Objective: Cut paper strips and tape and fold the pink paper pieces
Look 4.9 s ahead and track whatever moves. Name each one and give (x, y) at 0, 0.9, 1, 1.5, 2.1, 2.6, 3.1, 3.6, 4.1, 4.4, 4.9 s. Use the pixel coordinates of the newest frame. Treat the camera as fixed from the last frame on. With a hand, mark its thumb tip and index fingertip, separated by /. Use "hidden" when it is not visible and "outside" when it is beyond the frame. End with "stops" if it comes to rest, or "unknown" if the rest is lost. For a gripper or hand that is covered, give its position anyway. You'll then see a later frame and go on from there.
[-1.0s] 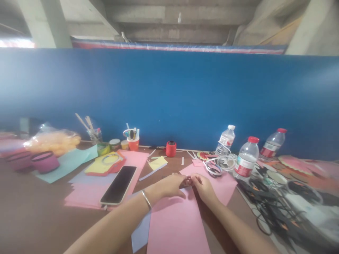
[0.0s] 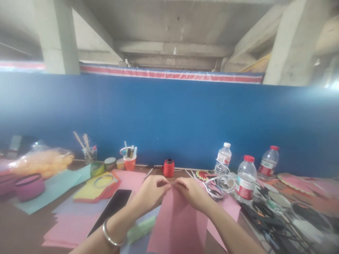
pink paper sheet with lavender edging: (179, 226) (164, 216) (163, 217) (168, 214) (159, 203) (179, 239) (183, 243) (187, 247) (196, 251) outside (186, 248)
narrow lavender paper strip: (154, 194) (154, 194) (154, 194) (154, 194) (154, 194) (154, 194) (144, 194) (150, 180) (170, 191) (166, 204) (168, 204)
white tape backing strip: hidden hidden hidden (177, 181) (268, 174) (224, 184) (198, 189) stops
right hand: (178, 185)/(177, 191) (177, 183)/(173, 187) (178, 183)/(174, 187) (182, 181)/(180, 182) (282, 162)/(285, 166) (188, 188)/(186, 192) (150, 195)/(147, 194) (154, 192)/(154, 192) (181, 209)/(178, 209) (176, 222)/(172, 226) (172, 220)/(170, 222)

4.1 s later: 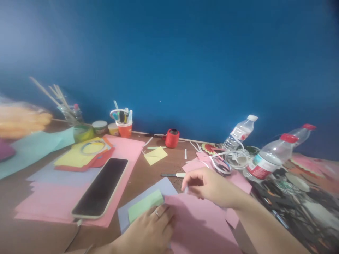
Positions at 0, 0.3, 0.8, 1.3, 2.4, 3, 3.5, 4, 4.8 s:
pink paper sheet with lavender edging: (200, 229) (199, 234) (191, 229) (189, 227) (182, 221) (183, 224) (182, 221) (182, 223) (188, 218)
narrow lavender paper strip: (188, 190) (174, 199) (174, 192) (170, 196) (169, 195) (169, 196) (169, 195) (169, 195) (177, 192)
left hand: (173, 249)/(177, 219) (170, 250)/(175, 221) (166, 230)/(178, 216) (164, 230)/(181, 222) (168, 214)/(165, 208) (167, 217)/(166, 211) (169, 215)/(167, 206) stops
right hand: (190, 192)/(186, 193) (180, 201)/(175, 205) (173, 195)/(171, 197) (175, 198)/(172, 202) (173, 199)/(173, 203) (175, 199)/(172, 203) (173, 199)/(172, 203) (172, 198)/(171, 203) (176, 190)/(177, 191)

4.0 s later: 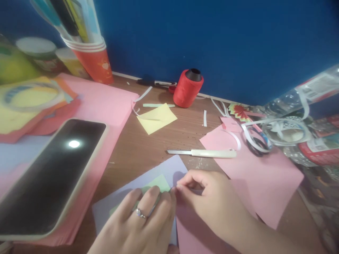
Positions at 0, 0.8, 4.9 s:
pink paper sheet with lavender edging: (201, 238) (213, 234) hidden
narrow lavender paper strip: (177, 189) (195, 191) (194, 185)
right hand: (182, 191)/(180, 199) (193, 186)/(192, 185) (209, 179)/(208, 184)

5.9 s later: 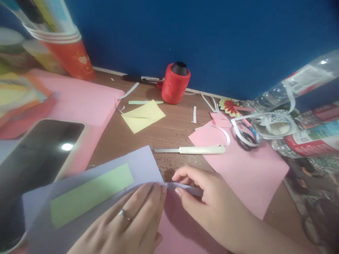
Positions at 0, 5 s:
pink paper sheet with lavender edging: (183, 233) (174, 209)
narrow lavender paper strip: (180, 186) (175, 180)
lavender paper sheet: (98, 208) (81, 207)
light green paper rectangle: (92, 195) (71, 198)
right hand: (183, 190)/(174, 186) (208, 205)/(186, 176)

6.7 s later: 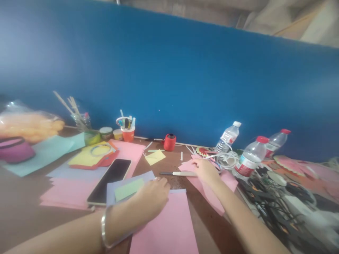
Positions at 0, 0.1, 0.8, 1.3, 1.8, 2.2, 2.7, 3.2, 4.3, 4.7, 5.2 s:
pink paper sheet with lavender edging: (167, 226) (169, 228) (176, 210) (179, 206) (178, 205) (178, 204) (178, 196) (172, 179) (160, 190) (167, 185) (163, 192)
narrow lavender paper strip: (175, 191) (181, 191) (183, 188) (187, 177) (186, 177) (184, 176) (183, 164) (172, 148) (169, 154) (168, 154) hidden
black-handled scissors: (211, 166) (211, 166) (211, 166) (210, 166) (200, 163) (193, 166) (189, 164) (188, 155) (169, 155) (168, 151) (168, 150)
thin white tape roll: hidden hidden hidden (209, 162) (199, 163) (206, 156) (202, 162) stops
plain pink paper sheet: (211, 188) (212, 186) (216, 182) stops
left hand: (164, 199)/(164, 196) (176, 200)/(177, 192) (177, 190)/(181, 188) (183, 179)/(184, 177) (182, 181)/(184, 178) (180, 178)/(182, 176) (179, 164)/(181, 166) (170, 146)/(168, 156) (159, 157)/(161, 164) (159, 156)/(160, 164) (161, 154)/(161, 163)
right hand: (196, 164)/(191, 166) (201, 160)/(198, 160) unknown

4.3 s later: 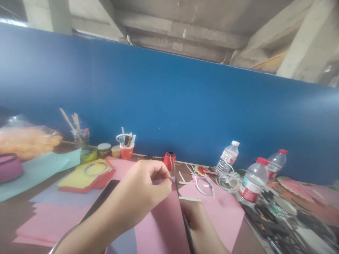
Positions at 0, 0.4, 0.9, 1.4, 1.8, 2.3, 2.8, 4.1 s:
pink paper sheet with lavender edging: (164, 224) (172, 217) (167, 227) (167, 227) (166, 227) (164, 213) (166, 199) (182, 169)
narrow lavender paper strip: (173, 179) (173, 178) hidden hidden hidden hidden (140, 195) (162, 161)
black-handled scissors: (176, 183) (175, 178) (175, 177) (174, 174) (174, 173) (196, 177) (201, 197) (201, 197)
left hand: (163, 182)/(165, 190) (163, 181)/(164, 190) (165, 179)/(164, 189) (166, 178)/(165, 190) (166, 178)/(164, 189) (167, 167)/(169, 166) (163, 158)/(165, 152) (161, 167)/(163, 161)
right hand: (160, 221)/(161, 232) (162, 226)/(161, 231) (162, 219)/(164, 234) (164, 222)/(173, 231) (164, 216)/(175, 232) (198, 186)/(198, 181) (204, 163)/(191, 171) (201, 169)/(202, 174)

